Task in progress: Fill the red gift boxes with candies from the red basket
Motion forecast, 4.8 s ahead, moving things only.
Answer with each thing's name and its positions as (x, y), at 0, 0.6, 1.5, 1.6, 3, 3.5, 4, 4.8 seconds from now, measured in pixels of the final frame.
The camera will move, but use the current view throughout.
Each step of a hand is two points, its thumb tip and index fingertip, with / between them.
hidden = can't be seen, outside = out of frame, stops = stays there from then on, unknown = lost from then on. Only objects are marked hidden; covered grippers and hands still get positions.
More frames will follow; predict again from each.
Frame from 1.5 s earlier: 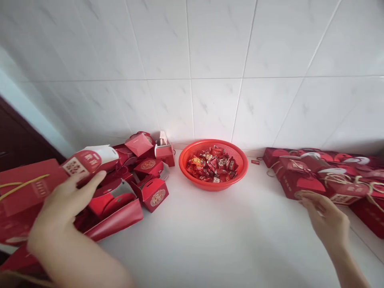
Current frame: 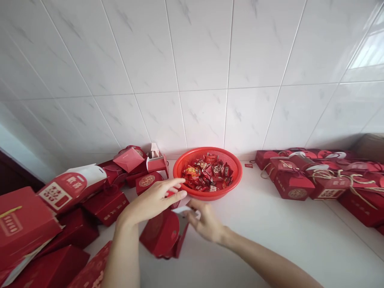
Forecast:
small red gift box with red cord handles: (164, 232) (214, 218) (225, 228) (225, 227) (223, 224) stops
left hand: (186, 193)/(187, 181) (205, 204)/(215, 206) (199, 225)/(214, 204) (199, 226)/(214, 208) (205, 181)/(210, 176) (212, 166)/(213, 160) (212, 164)/(211, 157) (212, 161)/(214, 155)
right hand: (186, 215)/(185, 218) (221, 191)/(223, 196) (249, 210)/(241, 204) (250, 211)/(241, 204) (227, 158)/(226, 161) (223, 161)/(223, 164) (222, 163)/(223, 164) (226, 159)/(226, 160)

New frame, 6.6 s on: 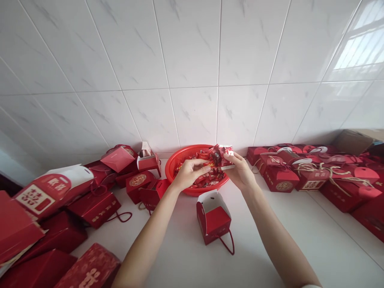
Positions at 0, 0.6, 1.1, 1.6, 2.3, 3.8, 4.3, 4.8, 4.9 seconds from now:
small red gift box with red cord handles: (214, 218) (213, 220) (214, 218) (217, 220) (217, 220) (216, 223) (215, 233) (213, 227) (212, 225)
handful of red and white wrapped candies: (221, 156) (216, 174) (214, 177) (216, 182) (215, 218) hidden hidden hidden hidden
left hand: (213, 167)/(213, 165) (202, 203)/(199, 214) (200, 209)/(203, 208) (220, 231)/(213, 200) (217, 236)/(213, 201) (221, 217)/(216, 199) (213, 227)/(213, 215) (213, 224)/(203, 220) (213, 221)/(201, 218)
right hand: (224, 154)/(223, 152) (212, 182)/(214, 176) (209, 187)/(213, 183) (215, 193)/(217, 189) (217, 194)/(215, 194) (220, 205)/(213, 196) (216, 239)/(212, 215) (228, 234)/(238, 229) (231, 239)/(236, 233)

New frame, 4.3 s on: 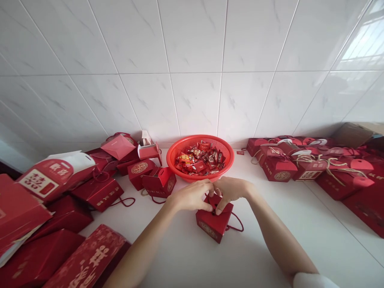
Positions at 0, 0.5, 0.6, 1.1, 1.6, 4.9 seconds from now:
small red gift box with red cord handles: (214, 217) (213, 211) (212, 209) (214, 207) (219, 208) (322, 185)
red floral gift box with gold characters: (95, 258) (95, 258) (95, 258) (95, 258) (95, 258) (188, 211)
left hand: (213, 211)/(213, 200) (213, 208)/(204, 205) (213, 206)/(202, 203) (214, 201)/(204, 203) (231, 198)/(234, 179) (193, 195)/(201, 185)
right hand: (216, 221)/(212, 200) (227, 217)/(236, 213) (230, 221)/(234, 217) (232, 202)/(230, 199) (213, 193)/(220, 190) unknown

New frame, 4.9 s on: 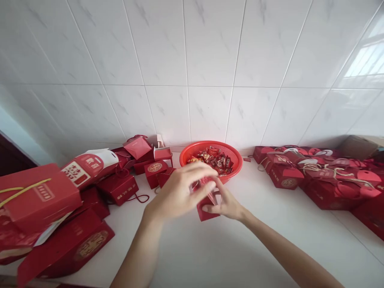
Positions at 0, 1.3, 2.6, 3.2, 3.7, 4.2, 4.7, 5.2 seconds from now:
handful of red wrapped candies: hidden hidden (218, 156) (215, 155) (230, 154) (232, 153) (232, 154) (227, 147)
left hand: (215, 185)/(220, 178) (216, 184)/(217, 185) (219, 158)/(217, 155) (214, 157)/(214, 154) (208, 164)/(212, 164) (213, 166)/(211, 165) (216, 158)/(214, 159) (220, 146)/(220, 146)

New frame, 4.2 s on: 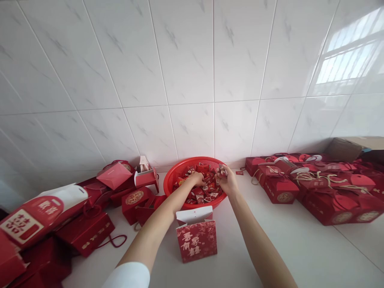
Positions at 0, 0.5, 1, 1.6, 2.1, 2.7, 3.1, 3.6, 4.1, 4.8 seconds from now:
red floral gift box with gold characters: (197, 237) (197, 237) (197, 237) (197, 237) (197, 237) (197, 237) (197, 237) (197, 237) (199, 233) (205, 225)
handful of red wrapped candies: (221, 172) (221, 172) (215, 165) (215, 167) (217, 170) (218, 170) (217, 169) (218, 173) (217, 183) (204, 197)
left hand: (204, 186)/(202, 184) (206, 176)/(203, 179) (208, 165)/(208, 164) (207, 165)/(204, 170) (205, 167)/(211, 175) (220, 177)/(218, 176) (211, 171)/(207, 175) (196, 192)/(199, 191) (187, 216)/(192, 220) (196, 218)/(199, 201)
right hand: (220, 163)/(222, 168) (220, 165)/(222, 167) (219, 164)/(221, 164) (216, 166)/(219, 167) (219, 165)/(222, 165) (221, 165)/(223, 166) (220, 164)/(222, 165) (218, 165)/(219, 166) (215, 172)/(216, 178) (201, 191)/(195, 197)

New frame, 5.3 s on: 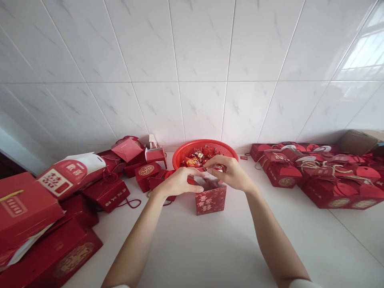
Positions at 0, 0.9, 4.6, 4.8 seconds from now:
red floral gift box with gold characters: (211, 197) (211, 198) (379, 224) (379, 224)
red gift box with yellow rope handles: (25, 208) (25, 208) (127, 185) (141, 188)
left hand: (204, 190)/(207, 177) (202, 186)/(204, 187) (124, 179)/(117, 172) unknown
right hand: (209, 169)/(204, 169) (221, 180)/(218, 185) (264, 190)/(262, 193) (261, 192)/(259, 195)

